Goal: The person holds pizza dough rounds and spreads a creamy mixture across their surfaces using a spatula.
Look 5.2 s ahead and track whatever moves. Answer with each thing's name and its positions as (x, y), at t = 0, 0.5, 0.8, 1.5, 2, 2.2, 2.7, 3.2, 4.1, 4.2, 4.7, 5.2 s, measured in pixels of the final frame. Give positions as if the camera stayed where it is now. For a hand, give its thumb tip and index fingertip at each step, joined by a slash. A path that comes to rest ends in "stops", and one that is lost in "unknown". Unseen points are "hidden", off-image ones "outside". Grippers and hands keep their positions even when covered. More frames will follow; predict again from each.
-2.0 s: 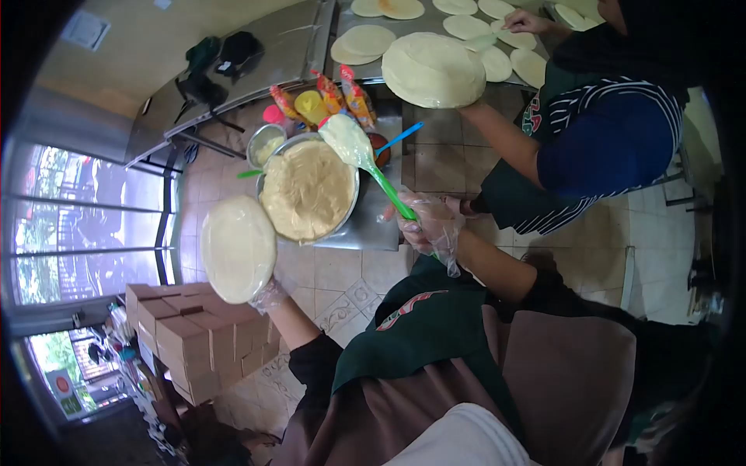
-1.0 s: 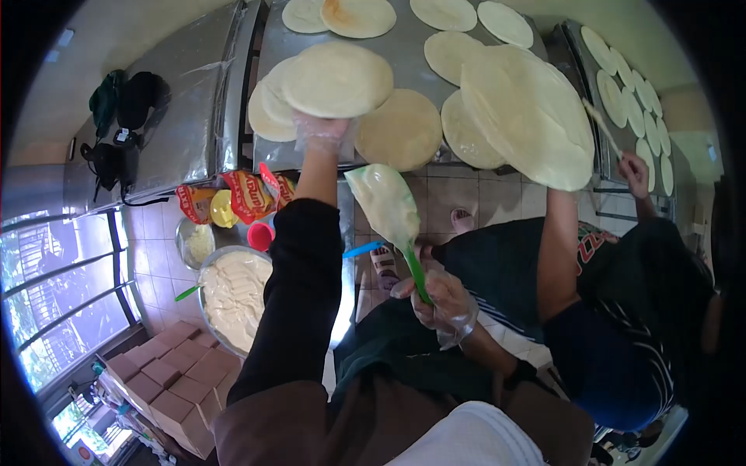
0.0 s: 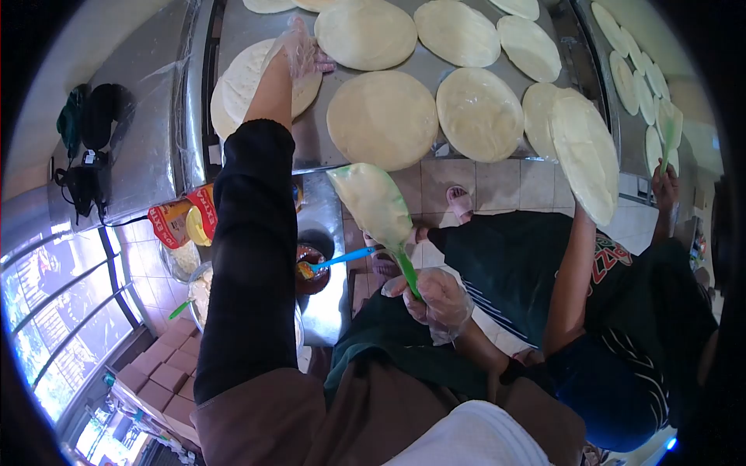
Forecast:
green spatula: (388, 231) (374, 243) (367, 246) (335, 294) (263, 418) (275, 437) (264, 395) (276, 360) (283, 362) (284, 362) (281, 362) (309, 430)
pizza dough round: (263, 79) (274, 84) (277, 87) (157, 321) outside outside (301, 432) (316, 420) (315, 422) (314, 424) (317, 437) (298, 451)
left hand: (299, 16)/(335, 41) (258, 80)/(241, 64) (242, 96)/(234, 88) (162, 288)/(157, 241) (207, 422)/(203, 407) (225, 418)/(219, 407) (292, 403)/(296, 396) (306, 408)/(305, 402) (304, 412)/(306, 400) (304, 414)/(305, 402) (307, 417)/(305, 409) (282, 417)/(280, 405)
right hand: (416, 287)/(404, 299) (409, 289)/(390, 308) (401, 289)/(380, 304) (383, 349)/(360, 360) (308, 435)/(321, 425) (316, 455)/(327, 445) (292, 414)/(302, 398) (283, 359)/(290, 346) (290, 359)/(305, 354) (293, 359)/(309, 355) (323, 367)/(321, 364) (338, 437)/(355, 433)

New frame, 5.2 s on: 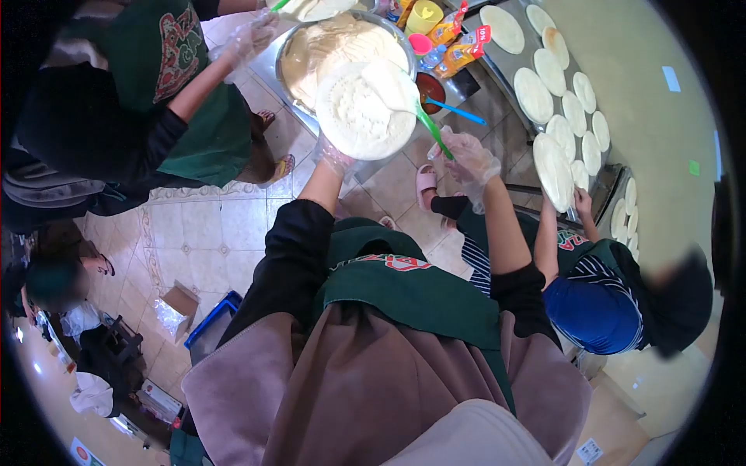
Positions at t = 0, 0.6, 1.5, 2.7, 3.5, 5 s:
green spatula: (414, 107) (443, 172) (516, 162) (429, 281) (496, 278) (474, 254)
pizza dough round: (366, 110) (426, 116) (455, 127) (416, 189) (427, 228) (455, 211)
left hand: (332, 105)/(358, 92) (391, 105)/(424, 90) (406, 122)/(448, 106) (366, 196)/(401, 159) (369, 244)/(408, 205) (401, 213)/(447, 186)
right hand: (441, 133)/(437, 155) (482, 211)/(481, 205) (529, 210)/(521, 208) (471, 311)/(468, 308) (505, 316)/(498, 308) (489, 300)/(487, 289)

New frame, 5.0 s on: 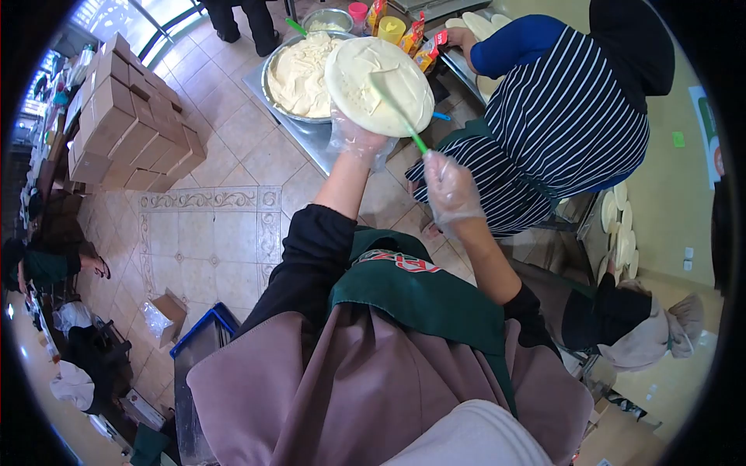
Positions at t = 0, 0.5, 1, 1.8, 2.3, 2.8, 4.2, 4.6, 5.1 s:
green spatula: (399, 112) (405, 89) (392, 84) (359, 148) (374, 152) (383, 140) (390, 138) (417, 114) (373, 104)
right hand: (429, 162)/(428, 162) (431, 137)/(432, 140) (419, 131)/(423, 135) (417, 173)/(420, 172) (429, 184)/(430, 185) (430, 182)/(431, 184) (431, 177)/(432, 184) (446, 167)/(438, 171) (407, 160)/(400, 166)

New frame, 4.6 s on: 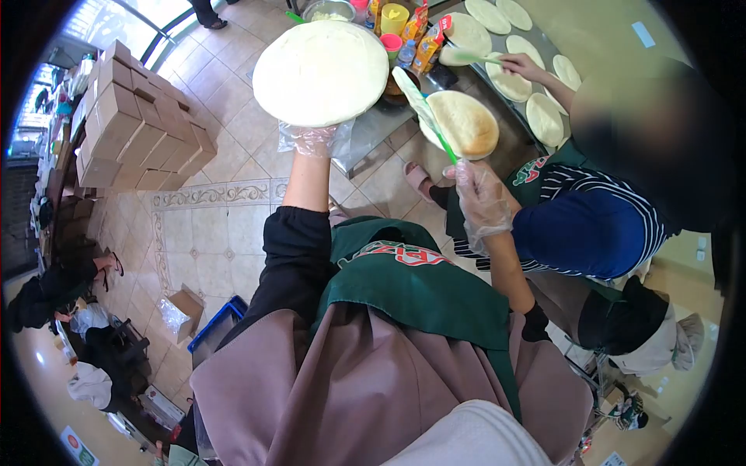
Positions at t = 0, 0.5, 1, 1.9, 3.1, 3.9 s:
green spatula: (427, 114) (379, 108) (303, 119) (270, 93) (287, 82) (289, 80)
pizza dough round: hidden hidden (295, 154) (290, 98) (313, 74) (304, 50)
right hand: (458, 169)/(450, 172) (417, 166)/(411, 170) (340, 152)/(349, 154) (293, 118)/(312, 131) (305, 121)/(316, 127) (317, 114)/(321, 119)

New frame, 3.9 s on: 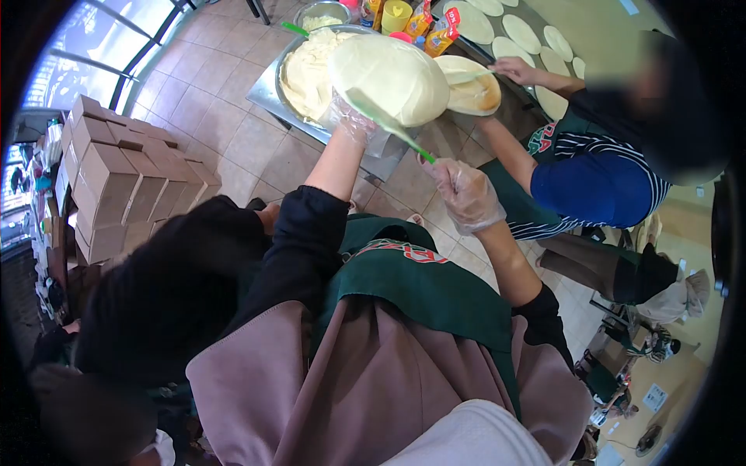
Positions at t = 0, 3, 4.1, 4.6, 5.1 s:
green spatula: (388, 123) (409, 0) (433, 13) outside outside
pizza dough round: (388, 80) hidden hidden hidden (422, 11)
pizza dough round: (469, 22) (469, 22) (469, 22) outside outside
right hand: (441, 169)/(439, 170) (422, 18)/(400, 31) (417, 9)/(414, 13) outside outside

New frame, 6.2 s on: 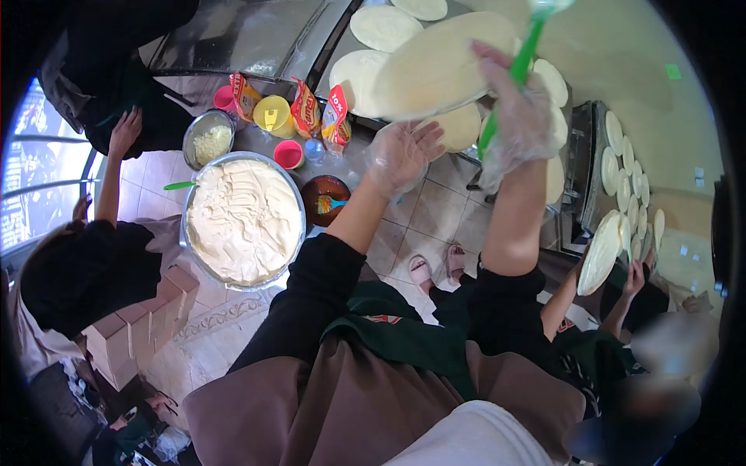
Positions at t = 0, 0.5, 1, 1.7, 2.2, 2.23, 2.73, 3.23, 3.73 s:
green spatula: (525, 56) (326, 220) (254, 276) (250, 274) (244, 281) (243, 282) (228, 306) (207, 346) (188, 385)
pizza dough round: (446, 66) (247, 279) hidden hidden hidden hidden hidden (189, 370) (178, 379)
right hand: (487, 62)/(476, 47) (315, 274)/(305, 257) (274, 292)/(279, 278) (269, 276)/(275, 268) (262, 281)/(269, 275) (261, 282)/(269, 278) (251, 311)/(255, 312) (239, 364)/(239, 360) (230, 413)/(228, 399)

